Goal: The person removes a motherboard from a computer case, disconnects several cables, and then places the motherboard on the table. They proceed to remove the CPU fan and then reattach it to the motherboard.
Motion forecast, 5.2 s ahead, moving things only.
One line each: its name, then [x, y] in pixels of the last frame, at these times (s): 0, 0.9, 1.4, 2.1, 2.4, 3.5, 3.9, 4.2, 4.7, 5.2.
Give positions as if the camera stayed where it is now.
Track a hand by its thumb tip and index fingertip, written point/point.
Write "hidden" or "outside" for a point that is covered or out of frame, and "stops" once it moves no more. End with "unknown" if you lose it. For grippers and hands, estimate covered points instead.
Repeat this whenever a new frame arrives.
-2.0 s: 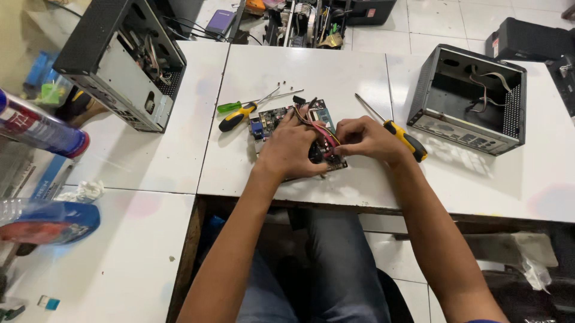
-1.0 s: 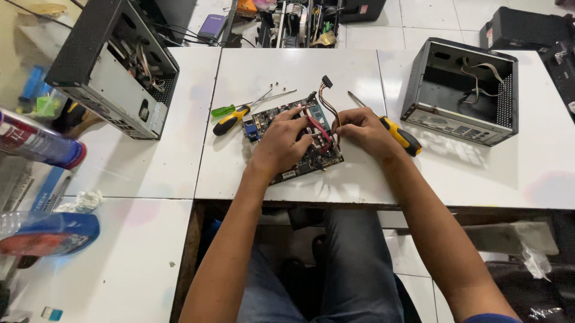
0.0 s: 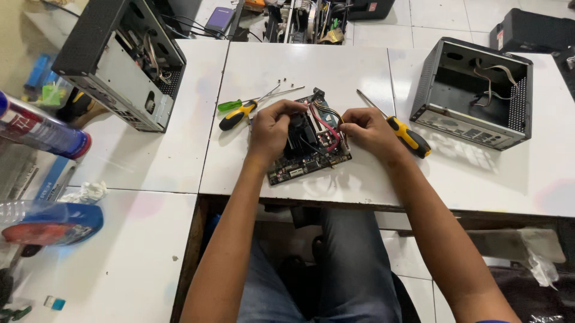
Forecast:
red SATA data cable: [331, 130] [331, 130] [331, 130] [331, 130] [331, 130] [331, 130] [331, 130] [331, 130] [322, 134] [309, 134]
multicolored SATA power cable: [332, 112] [328, 111] [335, 113] [338, 114] [338, 114] [340, 114] [344, 113] [348, 111] [302, 136] [302, 136]
left hand: [285, 118]/[308, 109] [285, 127]/[305, 119] [306, 134]/[308, 116] [311, 149]/[312, 124] [311, 145]/[312, 123] [314, 145]/[314, 122] [306, 117]/[306, 131] [301, 114]/[301, 135] [317, 151]/[305, 128] [318, 158]/[315, 114]
right hand: [339, 127]/[339, 131] [338, 124]/[339, 130] [338, 124]/[339, 130] [337, 125]/[338, 131] [337, 125]/[338, 131] [343, 128]/[335, 111] [347, 123]/[336, 108] [348, 119]/[336, 117] [339, 141]/[336, 141] [337, 155]/[339, 152]

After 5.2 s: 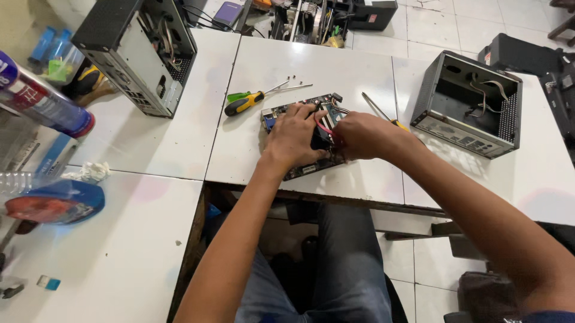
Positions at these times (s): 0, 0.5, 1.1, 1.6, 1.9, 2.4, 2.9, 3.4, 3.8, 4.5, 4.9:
red SATA data cable: [326, 130] [320, 142] [329, 145] [350, 124] [364, 131] [340, 145] [335, 147] [376, 61] [349, 115] [351, 120] [351, 120]
multicolored SATA power cable: [341, 110] [341, 110] [341, 110] [341, 110] [341, 110] [341, 110] [341, 110] [341, 110] [341, 110] [350, 131] [347, 131]
left hand: [326, 157]/[325, 114] [325, 160]/[325, 119] [332, 163]/[327, 123] [332, 165]/[331, 125] [333, 165]/[331, 127] [330, 165]/[329, 124] [331, 166]/[329, 124] [333, 165]/[333, 124] [334, 166]/[332, 128] [341, 164]/[341, 147] [340, 160]/[343, 146]
right hand: [345, 154]/[347, 151] [342, 151]/[343, 154] [346, 155]/[349, 152] [347, 155]/[358, 166] [345, 154]/[353, 167] [347, 162]/[353, 160] [344, 162]/[342, 162] [365, 97]/[368, 96] [368, 127]/[372, 116] [347, 157]/[363, 165] [348, 153]/[364, 168]

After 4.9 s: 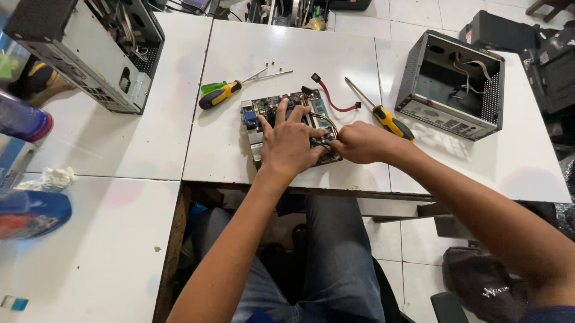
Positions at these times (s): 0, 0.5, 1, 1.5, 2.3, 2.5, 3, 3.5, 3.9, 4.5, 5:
multicolored SATA power cable: [327, 119] [326, 120] [326, 121] [326, 123] [331, 123] [332, 115] [355, 111] [352, 111] [349, 111] [355, 109] [343, 109]
left hand: [322, 149]/[325, 133] [324, 144]/[326, 134] [325, 142]/[325, 133] [324, 147]/[325, 135] [328, 150]/[317, 124] [326, 151]/[314, 123] [325, 152]/[319, 128] [325, 156]/[319, 133] stops
right hand: [330, 141]/[347, 155] [330, 138]/[348, 155] [332, 142]/[351, 152] [330, 141]/[352, 156] [342, 134]/[328, 116] [342, 166]/[334, 147] [344, 157]/[351, 150] [339, 159]/[349, 151] [338, 158]/[345, 151] [334, 157]/[344, 153] [341, 160]/[346, 151]

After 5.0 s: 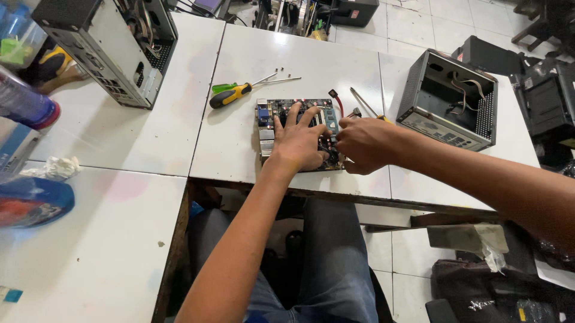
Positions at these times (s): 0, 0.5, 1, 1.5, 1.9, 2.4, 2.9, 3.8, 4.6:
multicolored SATA power cable: [350, 116] [343, 121] [344, 120] [345, 119] [343, 121] [343, 121] [339, 120] [350, 131] [348, 135]
left hand: [328, 156]/[328, 138] [327, 156]/[327, 138] [328, 154]/[329, 137] [335, 156]/[329, 137] [328, 152]/[328, 138] [327, 154]/[329, 137] [328, 155]/[329, 138] [327, 155]/[330, 139] [313, 151]/[325, 143]
right hand: [346, 164]/[350, 156] [346, 165]/[347, 152] [344, 165]/[345, 152] [343, 162]/[344, 151] [344, 168]/[344, 157] [347, 164]/[345, 154] [347, 166]/[347, 153] [359, 152]/[345, 128] [342, 164]/[340, 158]

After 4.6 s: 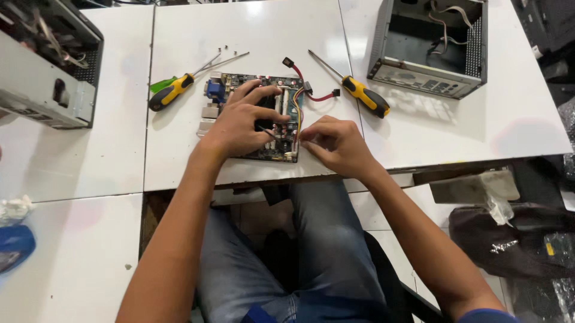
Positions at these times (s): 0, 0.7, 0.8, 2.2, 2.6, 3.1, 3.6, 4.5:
motherboard with black cooling fan: [252, 117] [253, 113] [258, 113] [243, 114] [228, 120] [221, 119] [222, 117] [230, 109]
multicolored SATA power cable: [299, 112] [295, 106] [295, 106] [295, 106] [261, 142] [240, 160] hidden hidden
left hand: [272, 135]/[285, 123] [284, 148]/[294, 119] [285, 134]/[294, 115] [275, 164]/[287, 128] [258, 174]/[266, 148] [246, 169]/[235, 152] [232, 171]/[226, 149] [231, 162]/[227, 131]
right hand: [303, 145]/[300, 138] [306, 137]/[302, 134] [308, 134]/[305, 131] [308, 130]/[305, 126] [269, 138]/[255, 123] [244, 157]/[242, 154] [235, 159]/[222, 168] [228, 142]/[227, 148]

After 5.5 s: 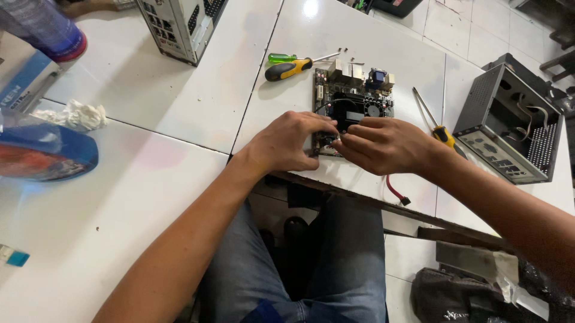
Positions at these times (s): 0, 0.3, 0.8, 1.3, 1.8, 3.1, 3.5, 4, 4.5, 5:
multicolored SATA power cable: [339, 141] [349, 152] [406, 128] hidden hidden hidden [406, 139] [406, 141] [407, 141] [413, 141]
left hand: [317, 158]/[337, 129] [319, 158]/[336, 132] [328, 154]/[331, 140] [324, 157]/[338, 115] [325, 156]/[332, 108] [326, 164]/[339, 103] [324, 174]/[349, 115] [326, 183]/[357, 129] [328, 182]/[357, 125] [335, 183]/[358, 127]
right hand: [342, 147]/[342, 148] [338, 156]/[338, 150] [341, 149]/[343, 149] [345, 148]/[353, 150] [338, 151]/[342, 151] [346, 160]/[344, 156] [347, 166]/[342, 161] [342, 173]/[341, 166] [341, 173]/[339, 166] [342, 174]/[344, 170]

